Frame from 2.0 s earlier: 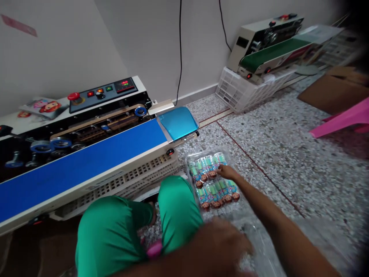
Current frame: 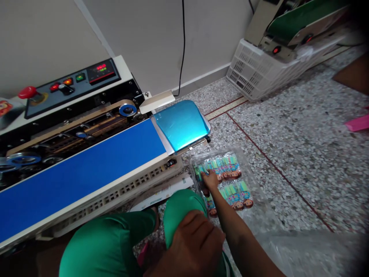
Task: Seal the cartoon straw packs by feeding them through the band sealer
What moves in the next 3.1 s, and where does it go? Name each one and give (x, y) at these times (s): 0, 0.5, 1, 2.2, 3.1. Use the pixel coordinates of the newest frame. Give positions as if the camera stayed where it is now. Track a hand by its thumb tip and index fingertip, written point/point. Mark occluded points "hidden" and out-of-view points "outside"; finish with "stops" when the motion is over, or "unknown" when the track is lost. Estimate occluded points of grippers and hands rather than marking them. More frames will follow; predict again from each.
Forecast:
stack of cartoon straw packs: (204, 177) (201, 175) (207, 184) hidden outside
right hand: (203, 172)/(208, 170) (198, 177)/(203, 172) (207, 179)/(209, 181) unknown

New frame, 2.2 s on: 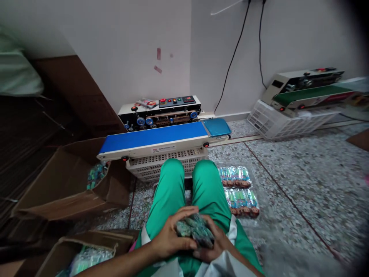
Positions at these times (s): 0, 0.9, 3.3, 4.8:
stack of cartoon straw packs: (195, 230) (203, 180) (180, 120) (179, 121)
cartoon straw pack: hidden hidden (203, 109) (147, 124)
left hand: (197, 247)/(198, 212) (205, 200)/(198, 169) (184, 121)/(184, 122) (182, 122)/(181, 121)

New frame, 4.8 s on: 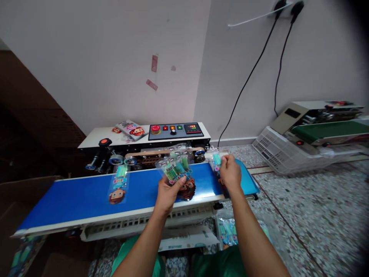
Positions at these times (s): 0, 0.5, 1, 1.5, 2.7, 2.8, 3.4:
stack of cartoon straw packs: (179, 174) (182, 176) (183, 176) (179, 176) (179, 186) (178, 187) (177, 188)
cartoon straw pack: (218, 166) (197, 171) (197, 171) (197, 171) hidden hidden hidden
cartoon straw pack: hidden hidden (195, 165) (217, 169) (112, 188) (112, 188) hidden
cartoon straw pack: hidden hidden hidden hidden (202, 162) (219, 163) (191, 177)
left hand: (185, 178)/(182, 172) (188, 179)/(184, 172) (191, 180)/(188, 172) (186, 179)/(183, 174) (186, 188)/(184, 182) (186, 188)/(184, 184) (184, 191)/(179, 179)
right hand: (225, 158)/(223, 158) (203, 159)/(200, 155) (203, 163)/(199, 161) (222, 158)/(220, 159) (212, 157)/(204, 154) (224, 156)/(220, 156) (196, 167)/(194, 157)

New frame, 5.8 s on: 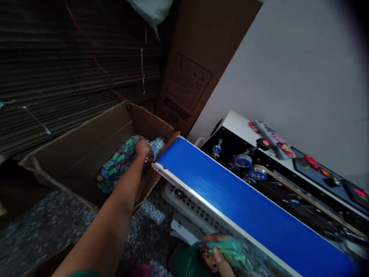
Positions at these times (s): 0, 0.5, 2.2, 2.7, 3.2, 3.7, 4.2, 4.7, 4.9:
cartoon straw pack: hidden (146, 142) (167, 207) hidden hidden hidden hidden hidden hidden
left hand: (150, 145)/(146, 139) (148, 143)/(146, 141) (193, 224)/(174, 186) outside outside outside outside outside outside

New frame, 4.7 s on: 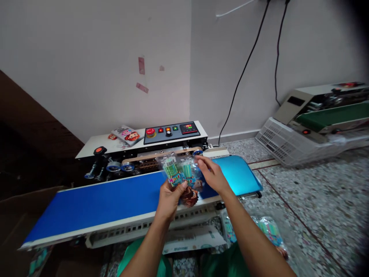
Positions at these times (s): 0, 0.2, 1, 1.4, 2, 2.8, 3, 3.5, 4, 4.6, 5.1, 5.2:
cartoon straw pack: (198, 172) (182, 176) (96, 195) (96, 195) hidden hidden hidden hidden hidden hidden hidden hidden
cartoon straw pack: hidden (189, 174) (206, 169) (178, 176) (118, 190) hidden hidden hidden hidden hidden hidden hidden
cartoon straw pack: hidden hidden hidden (183, 174) (214, 170) (154, 182) (154, 182) (154, 182) hidden hidden hidden hidden
cartoon straw pack: hidden hidden hidden hidden hidden (204, 161) (214, 164) (201, 167) (160, 180) (160, 180) (160, 180) hidden
cartoon straw pack: hidden hidden hidden hidden hidden hidden hidden hidden hidden (196, 171) (178, 219) (178, 219)
left hand: (187, 183)/(183, 178) (187, 182)/(184, 176) (186, 181)/(185, 178) (185, 181)/(182, 177) (184, 181)/(183, 175) (189, 182)/(187, 178) (186, 180)/(185, 177) (186, 180)/(186, 179) (193, 185)/(191, 176) (192, 185)/(191, 180) (214, 202)/(216, 196) (245, 227)/(243, 219)
right hand: (198, 163)/(195, 158) (195, 169)/(190, 164) (210, 158)/(208, 159) (193, 167)/(188, 167) (217, 157)/(216, 160) (212, 156)/(206, 155) (220, 155)/(217, 155) (208, 159)/(208, 159) unknown

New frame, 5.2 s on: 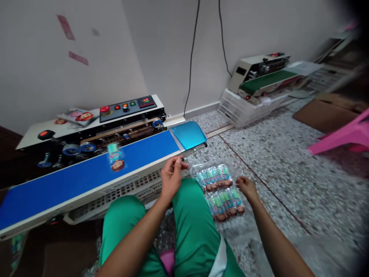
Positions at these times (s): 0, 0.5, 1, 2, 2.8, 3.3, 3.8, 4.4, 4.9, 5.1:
stack of cartoon straw packs: (224, 175) (224, 175) (225, 176) (217, 177) (204, 184) (202, 184) (211, 181) (221, 173) (190, 181) (190, 146)
left hand: (180, 160)/(183, 158) (199, 171)/(199, 168) (199, 172)/(201, 166) (201, 172)/(205, 165) (201, 172)/(205, 165) (202, 172)/(205, 165) (201, 171)/(203, 166) (219, 191)/(209, 157) (185, 197)/(179, 178) (190, 159)/(186, 143)
right hand: (238, 178)/(237, 179) (229, 184)/(229, 185) (226, 173)/(229, 175) (214, 174)/(222, 175) (200, 181)/(205, 181) (201, 183)/(203, 181) (210, 183)/(212, 182) (216, 185)/(214, 181) (188, 196)/(185, 187) (189, 160)/(187, 154)

